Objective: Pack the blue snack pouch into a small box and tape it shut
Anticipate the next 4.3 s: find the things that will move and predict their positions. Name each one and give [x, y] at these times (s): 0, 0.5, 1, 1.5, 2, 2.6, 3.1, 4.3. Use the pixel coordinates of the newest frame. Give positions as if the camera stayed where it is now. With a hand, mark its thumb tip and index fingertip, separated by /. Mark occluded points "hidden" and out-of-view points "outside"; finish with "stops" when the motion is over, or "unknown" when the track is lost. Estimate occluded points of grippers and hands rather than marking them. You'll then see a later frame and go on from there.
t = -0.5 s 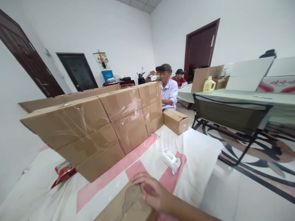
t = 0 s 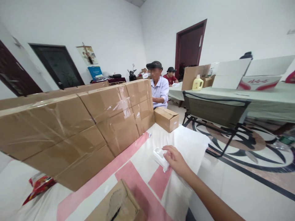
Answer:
strip of clear tape: hidden hidden hidden hidden hidden [169, 161] [168, 162] outside
right hand: [163, 156]/[161, 153] [167, 156]/[168, 159] [165, 155]/[165, 159] [167, 158]/[176, 162] [167, 160]/[175, 164] [168, 161]/[174, 165] [168, 161]/[173, 165] outside

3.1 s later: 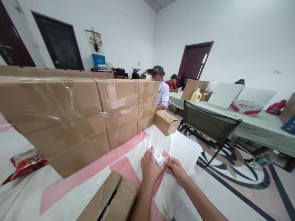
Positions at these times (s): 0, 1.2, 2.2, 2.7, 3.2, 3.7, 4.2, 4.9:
small cardboard box with a torn patch: [112, 199] [112, 199] [112, 199] outside outside outside outside outside
strip of clear tape: [165, 162] outside outside [102, 215] [103, 212] [104, 214] [103, 217] [96, 220]
left hand: [163, 162]/[152, 147] outside outside outside outside outside [94, 211]/[84, 202] unknown
right hand: [164, 162]/[169, 166] outside [118, 205]/[115, 211] [112, 188]/[107, 173] [110, 192]/[101, 190] [111, 190]/[101, 188] [112, 189]/[103, 188] [112, 188]/[103, 188]

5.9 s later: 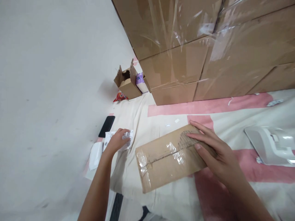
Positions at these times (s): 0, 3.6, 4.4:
white label sheet: [120, 140] [175, 110] [177, 106]
left hand: [129, 138]/[130, 133] [155, 108]/[171, 90] [176, 103]/[174, 103]
right hand: [196, 145]/[187, 136] [191, 97]/[192, 103] [188, 104]/[189, 108]

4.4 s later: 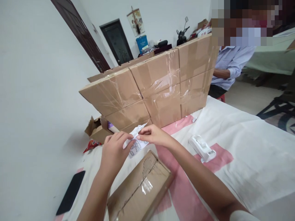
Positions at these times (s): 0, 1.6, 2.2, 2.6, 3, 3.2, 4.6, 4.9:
small cardboard box with a torn patch: [140, 188] [140, 188] [152, 182] [157, 185] [157, 198] [157, 199] [273, 133] [236, 103]
white label sheet: [137, 141] [146, 134] [145, 152] stops
left hand: [132, 140]/[131, 140] [132, 147]/[133, 144] [143, 175]/[142, 161] [144, 181]/[142, 165] [149, 193]/[150, 171] [150, 190]/[149, 171] unknown
right hand: [136, 140]/[140, 141] [139, 140]/[139, 145] [172, 161]/[158, 151] [169, 172]/[158, 161] [170, 189]/[157, 171] [172, 195]/[161, 179] [288, 161]/outside [232, 113]/[271, 103]

